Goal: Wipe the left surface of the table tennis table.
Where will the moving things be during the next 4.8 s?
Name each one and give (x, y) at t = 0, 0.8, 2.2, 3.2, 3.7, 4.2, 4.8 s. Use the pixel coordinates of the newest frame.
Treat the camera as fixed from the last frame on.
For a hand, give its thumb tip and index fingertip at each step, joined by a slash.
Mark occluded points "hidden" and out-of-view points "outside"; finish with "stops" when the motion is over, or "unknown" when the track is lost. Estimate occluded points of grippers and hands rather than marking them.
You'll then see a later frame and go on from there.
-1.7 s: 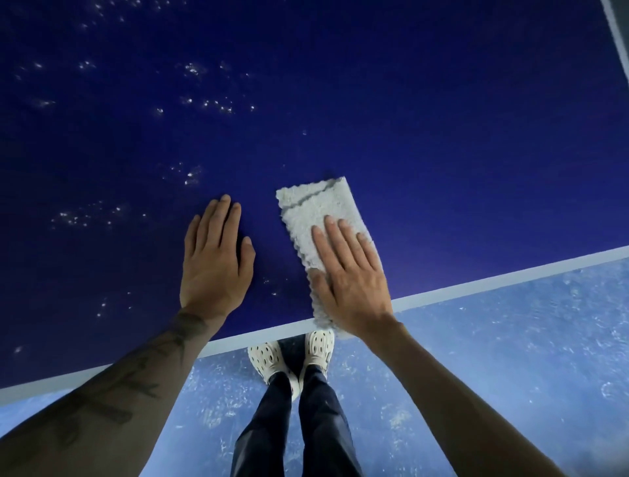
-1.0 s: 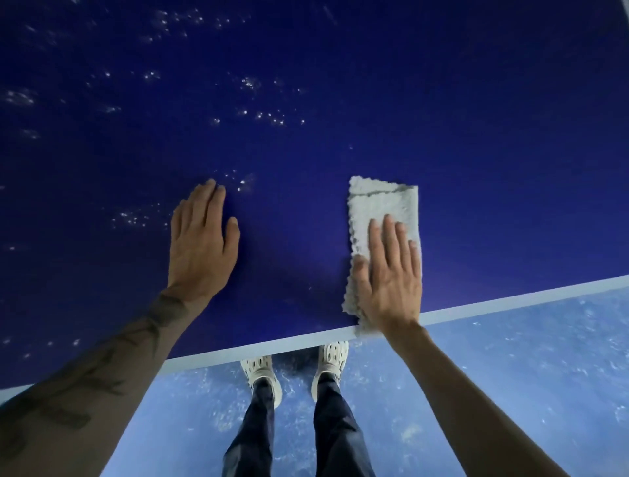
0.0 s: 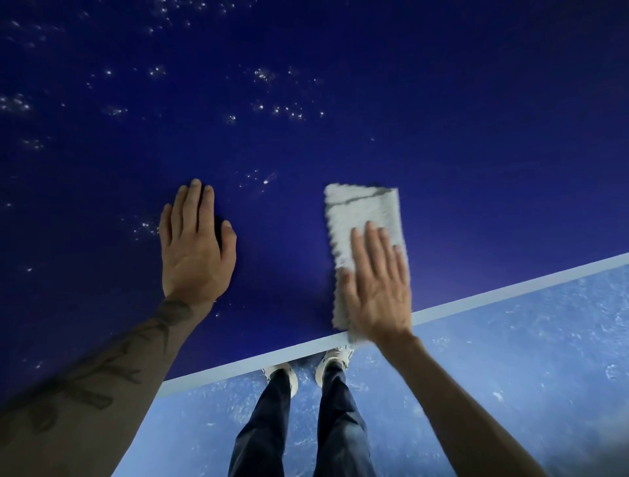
white folded cleaning cloth: (368, 259) (294, 195) (353, 96) (338, 79) (346, 58) (325, 34) outside
left hand: (220, 220)/(200, 188) (219, 222)/(199, 187) (203, 130)/(182, 101) (204, 131)/(180, 101) (183, 96)/(159, 64) (175, 85)/(151, 54) (175, 86)/(150, 56)
right hand: (349, 265)/(362, 228) (275, 197)/(287, 159) (333, 94)/(352, 62) (318, 81)/(329, 46) (325, 59)/(338, 25) (303, 33)/(314, 0) outside

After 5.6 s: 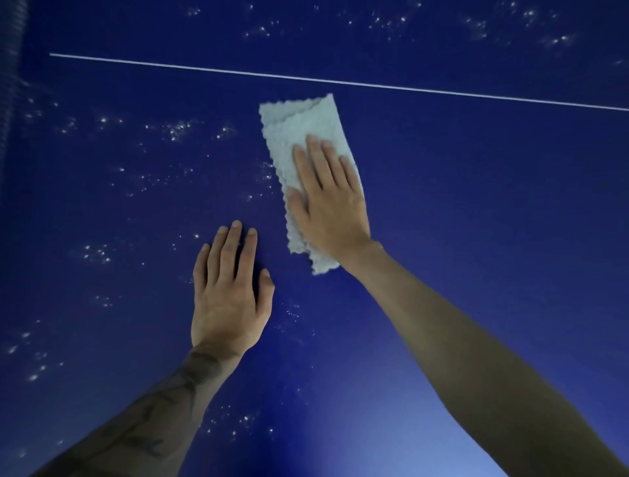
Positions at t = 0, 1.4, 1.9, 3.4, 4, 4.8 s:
white folded cleaning cloth: (316, 180) (307, 147) (279, 153) (307, 240) (255, 300) (379, 335)
left hand: (258, 267)/(243, 230) (179, 258)/(160, 221) (179, 259)/(160, 221) (174, 260)/(159, 223) (167, 283)/(159, 243) (159, 382)/(146, 340)
right hand: (294, 186)/(305, 144) (282, 143)/(312, 110) (251, 150)/(276, 113) (282, 235)/(310, 198) (236, 303)/(251, 258) (354, 332)/(384, 295)

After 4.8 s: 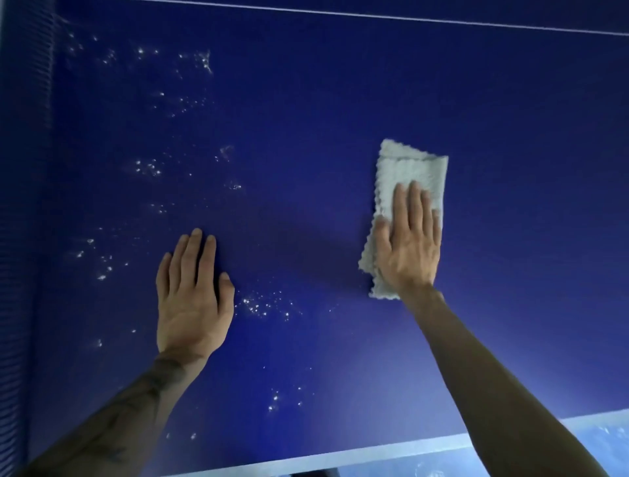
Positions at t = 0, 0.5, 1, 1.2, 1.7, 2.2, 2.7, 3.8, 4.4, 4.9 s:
white folded cleaning cloth: (405, 219) (366, 235) (358, 263) (326, 259) (310, 287) (359, 298) (341, 328) (276, 356) (174, 385) (172, 332)
left hand: (217, 273)/(201, 239) (215, 273)/(200, 239) (215, 273)/(201, 239) (214, 275)/(202, 241) (187, 331)/(173, 293) (189, 334)/(173, 295) (189, 334)/(173, 297) (157, 341)/(147, 306) (97, 313)/(87, 278) (94, 313)/(86, 276)
right hand: (384, 217)/(406, 187) (345, 237)/(359, 200) (338, 264)/(352, 228) (303, 258)/(326, 222) (286, 285)/(309, 246) (333, 295)/(361, 261) (317, 324)/(345, 289) (249, 357)/(278, 315) (150, 388)/(172, 342) (148, 334)/(173, 291)

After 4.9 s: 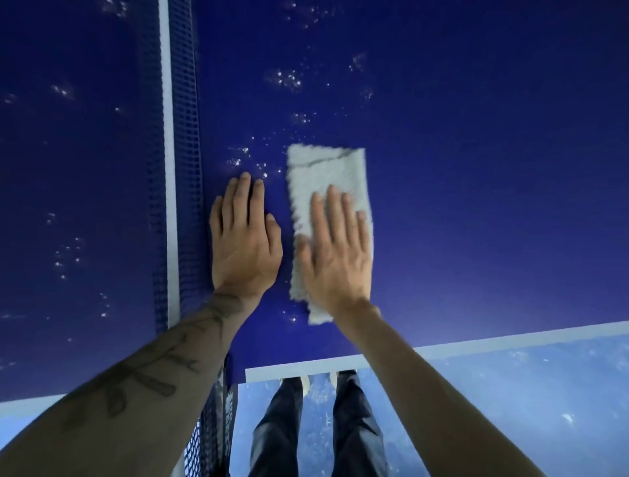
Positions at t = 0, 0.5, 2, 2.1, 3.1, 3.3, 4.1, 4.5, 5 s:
white folded cleaning cloth: (330, 231) (328, 204) (343, 105) (321, 136) (317, 84) (376, 68) (324, 8) outside outside
left hand: (262, 213)/(250, 181) (262, 215)/(249, 181) (259, 122)/(240, 93) (259, 121)/(240, 92) (259, 123)/(239, 92) (259, 124)/(239, 94) (259, 125)/(240, 96) (259, 127)/(239, 98) (250, 118)/(229, 90)
right hand: (310, 232)/(328, 193) (307, 205)/(326, 167) (323, 105)/(338, 68) (307, 143)/(309, 104) (300, 89)/(305, 48) (357, 72)/(365, 35) (303, 6)/outside outside outside

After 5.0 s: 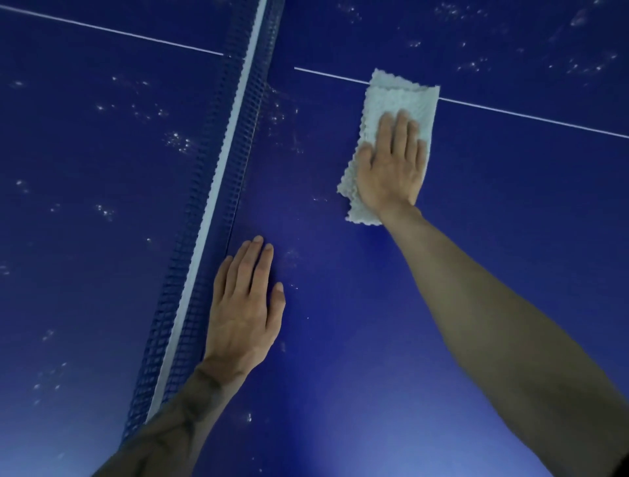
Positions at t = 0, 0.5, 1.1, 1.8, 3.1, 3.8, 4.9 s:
white folded cleaning cloth: (389, 148) (354, 123) (304, 110) (297, 208) (289, 225) (289, 299) (310, 284)
left hand: (273, 282)/(261, 246) (267, 269)/(256, 235) (268, 268)/(257, 233) (267, 269)/(255, 236) (236, 352)/(223, 314) (235, 351)/(221, 315) (231, 390)/(220, 351)
right hand: (369, 143)/(393, 112) (332, 120)/(352, 86) (279, 110)/(286, 74) (289, 221)/(274, 183) (269, 237)/(268, 195) (273, 308)/(276, 264) (293, 291)/(296, 248)

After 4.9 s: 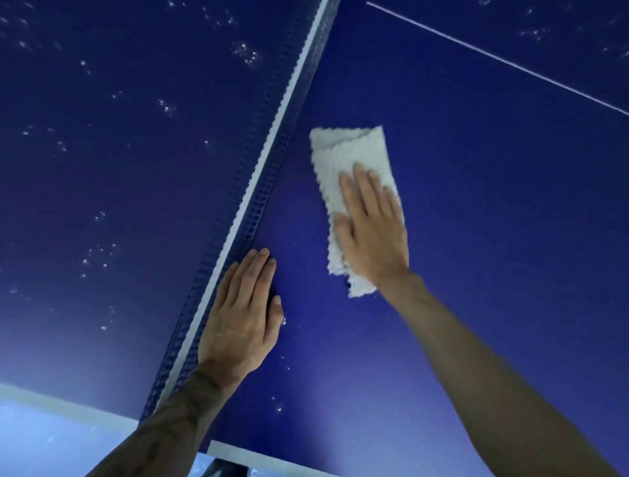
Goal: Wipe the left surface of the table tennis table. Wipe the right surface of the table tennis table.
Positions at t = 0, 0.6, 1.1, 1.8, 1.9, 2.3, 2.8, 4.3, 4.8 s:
white folded cleaning cloth: (358, 208) (325, 225) (324, 321) (292, 326) (314, 336) (292, 338) (249, 340) outside outside
left hand: (272, 293)/(264, 258) (251, 324)/(245, 289) (241, 343)/(234, 309) (238, 342)/(231, 309) (238, 344)/(231, 310) (234, 350)/(230, 315) (205, 386)/(203, 348) outside outside
right hand: (341, 211)/(349, 172) (302, 227)/(313, 185) (307, 323)/(319, 281) (276, 336)/(280, 291) (300, 343)/(305, 299) (280, 347)/(285, 302) (224, 348)/(239, 297) outside outside

